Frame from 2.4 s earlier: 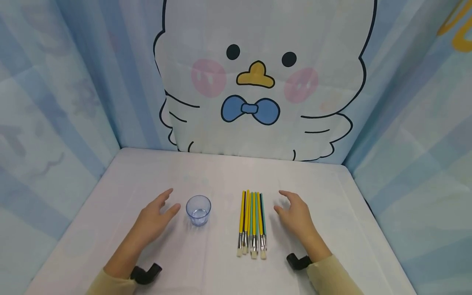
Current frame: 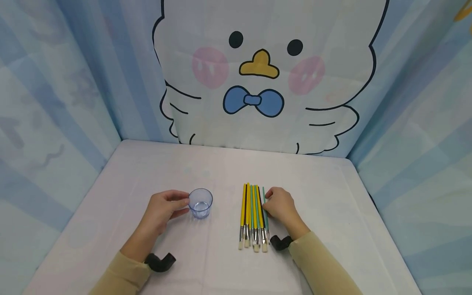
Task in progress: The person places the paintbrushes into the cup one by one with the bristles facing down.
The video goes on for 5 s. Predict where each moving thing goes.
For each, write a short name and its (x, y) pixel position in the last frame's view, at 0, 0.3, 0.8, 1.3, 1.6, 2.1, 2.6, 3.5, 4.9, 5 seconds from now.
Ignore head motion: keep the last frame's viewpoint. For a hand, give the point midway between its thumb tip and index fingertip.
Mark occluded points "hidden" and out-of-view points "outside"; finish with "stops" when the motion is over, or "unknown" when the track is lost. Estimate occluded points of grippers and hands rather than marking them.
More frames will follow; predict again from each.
teal thin paintbrush: (266, 214) (267, 213) (265, 208) (252, 191) (238, 182) (216, 173) (200, 182) (188, 188) stops
right hand: (267, 202) (266, 201) (266, 194) (253, 177) (241, 170) (219, 162) (201, 172) (193, 179) (241, 181) (246, 183)

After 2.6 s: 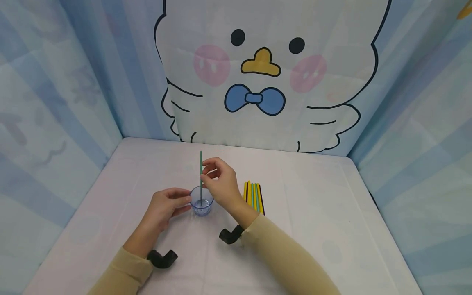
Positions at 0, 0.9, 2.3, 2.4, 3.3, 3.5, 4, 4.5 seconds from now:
teal thin paintbrush: (201, 179) (190, 186) stops
right hand: (203, 170) (194, 177) (242, 179) (247, 181) (267, 195) stops

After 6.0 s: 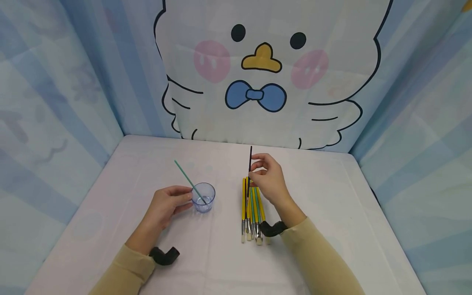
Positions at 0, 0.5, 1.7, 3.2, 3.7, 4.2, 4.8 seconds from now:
black thin paintbrush: (249, 179) (228, 168) (200, 178) (194, 180) stops
right hand: (251, 165) (231, 155) (199, 169) (225, 171) (242, 178) (259, 184) (261, 195)

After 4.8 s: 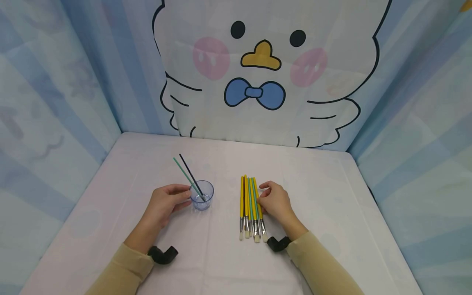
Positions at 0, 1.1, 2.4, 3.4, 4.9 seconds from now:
yellow flat paintbrush: (260, 210) (261, 210) (250, 185) (225, 162) (196, 172)
right hand: (259, 193) (260, 194) (251, 172) (230, 151) (199, 164)

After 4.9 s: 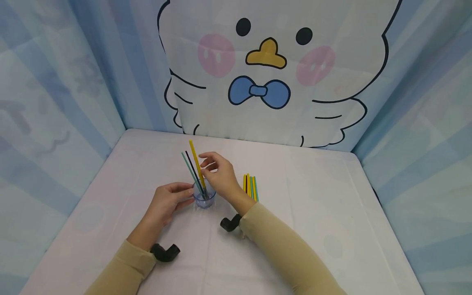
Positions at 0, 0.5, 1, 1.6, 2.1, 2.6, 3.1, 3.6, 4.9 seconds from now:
teal thin paintbrush: (257, 195) (257, 195) (257, 195) (257, 195) (257, 195) (257, 195) (257, 195) (259, 207) (245, 186)
right hand: (202, 162) (210, 165) (221, 169) (234, 173) (248, 178) (257, 184) (259, 193) (259, 193) (244, 174)

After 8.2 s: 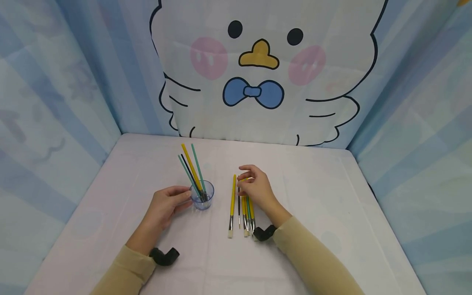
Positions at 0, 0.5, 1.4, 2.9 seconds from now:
right hand: (239, 175) (250, 183) (250, 192) (250, 191)

